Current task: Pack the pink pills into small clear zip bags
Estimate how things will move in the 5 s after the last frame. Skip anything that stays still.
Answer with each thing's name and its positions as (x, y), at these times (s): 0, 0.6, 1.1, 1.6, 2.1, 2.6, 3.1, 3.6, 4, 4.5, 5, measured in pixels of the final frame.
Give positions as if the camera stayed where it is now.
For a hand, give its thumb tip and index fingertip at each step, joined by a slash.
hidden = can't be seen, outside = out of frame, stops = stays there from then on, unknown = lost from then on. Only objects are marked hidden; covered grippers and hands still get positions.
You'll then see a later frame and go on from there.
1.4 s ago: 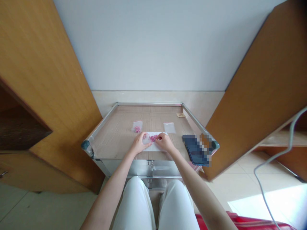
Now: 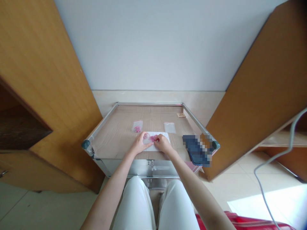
right hand: (156, 142)/(155, 142) (158, 135)/(155, 134) (160, 139)/(159, 139) (159, 140)/(159, 140) (160, 138)/(159, 138) (154, 138)/(150, 137) (162, 137)/(160, 136) (160, 136)/(158, 136) (159, 134)/(158, 135) (156, 134)/(153, 134) (159, 135)/(156, 135)

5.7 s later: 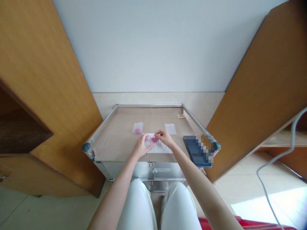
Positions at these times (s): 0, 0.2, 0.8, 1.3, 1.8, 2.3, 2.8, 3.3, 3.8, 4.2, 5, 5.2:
small clear zip bag: (148, 141) (148, 142) (148, 141) (148, 141) (148, 142) (148, 141) (148, 139) (152, 137) (153, 138) (153, 139) stops
left hand: (154, 145)/(149, 137) (153, 145)/(149, 137) (154, 145)/(149, 137) (154, 145)/(149, 137) (153, 145)/(149, 137) (153, 145)/(149, 137) (152, 141)/(147, 133) (151, 133)/(151, 132) (153, 132)/(153, 133) (153, 133)/(153, 134) stops
right hand: (156, 135)/(156, 136) (152, 138)/(151, 139) (162, 139)/(159, 138) (161, 139)/(159, 139) (155, 138)/(155, 138) (155, 139)/(150, 138) (150, 139)/(151, 139) (155, 132)/(154, 133) (156, 133)/(155, 134) (155, 133)/(155, 135) (156, 136)/(155, 137) (158, 134)/(158, 136)

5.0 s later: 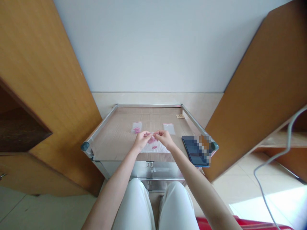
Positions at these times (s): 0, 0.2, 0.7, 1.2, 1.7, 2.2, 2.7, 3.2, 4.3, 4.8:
small clear zip bag: (153, 141) (154, 140) (154, 138) (154, 137) (154, 137) (151, 133) (149, 136) (142, 131) (139, 125) (139, 128)
left hand: (153, 134)/(152, 136) (153, 134)/(152, 135) (152, 133)/(151, 134) (151, 131)/(150, 133) (149, 132)/(149, 134) (151, 137)/(142, 127) (155, 140)/(148, 130) (146, 132)/(140, 124) (144, 124)/(139, 125) (142, 120)/(140, 126)
right hand: (154, 135)/(154, 137) (156, 134)/(156, 136) (159, 133)/(158, 135) (160, 131)/(160, 133) (160, 131)/(160, 133) (159, 129)/(158, 130) (156, 132)/(154, 132) (160, 133)/(157, 132) (164, 135)/(162, 135) (167, 133)/(169, 132)

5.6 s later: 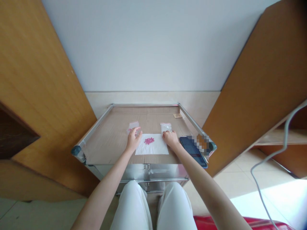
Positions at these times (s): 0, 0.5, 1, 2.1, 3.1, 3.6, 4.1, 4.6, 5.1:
small clear zip bag: (166, 127) (166, 128) (172, 124) (149, 138) (146, 142) (147, 143) (146, 144) stops
left hand: (141, 132)/(141, 128) (138, 135)/(139, 133) (139, 135)/(139, 133) (147, 136)/(145, 139) (147, 141)/(147, 135) (152, 148)/(149, 132) stops
right hand: (164, 135)/(164, 136) (169, 128)/(169, 128) (176, 121)/(174, 121) (156, 132)/(154, 132) (149, 140)/(149, 141) (150, 139)/(150, 141) (150, 142)/(149, 144) (150, 144)/(150, 142) (147, 143)/(144, 139)

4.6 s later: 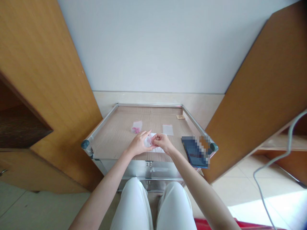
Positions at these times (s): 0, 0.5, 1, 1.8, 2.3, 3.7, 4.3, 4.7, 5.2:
left hand: (154, 147)/(152, 131) (154, 146)/(153, 131) (152, 146)/(152, 135) (150, 142)/(148, 133) (149, 141)/(147, 134) stops
right hand: (153, 142)/(153, 140) (151, 141)/(148, 137) (150, 143)/(147, 139) (152, 138)/(148, 137) (159, 139)/(157, 140) (158, 136)/(155, 135) (159, 137)/(157, 138) (150, 139)/(150, 139) (151, 137)/(148, 139)

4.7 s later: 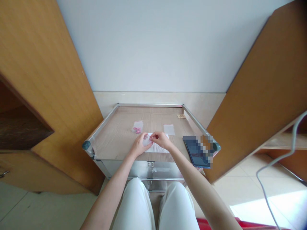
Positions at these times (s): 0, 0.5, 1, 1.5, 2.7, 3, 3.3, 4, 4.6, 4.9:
right hand: (151, 139)/(151, 139) (152, 138)/(149, 140) (160, 140)/(158, 140) (160, 140)/(158, 140) (157, 138)/(156, 138) (150, 138)/(149, 140) (158, 135)/(156, 137) (156, 137)/(155, 137) (159, 136)/(156, 135) (158, 138)/(155, 138)

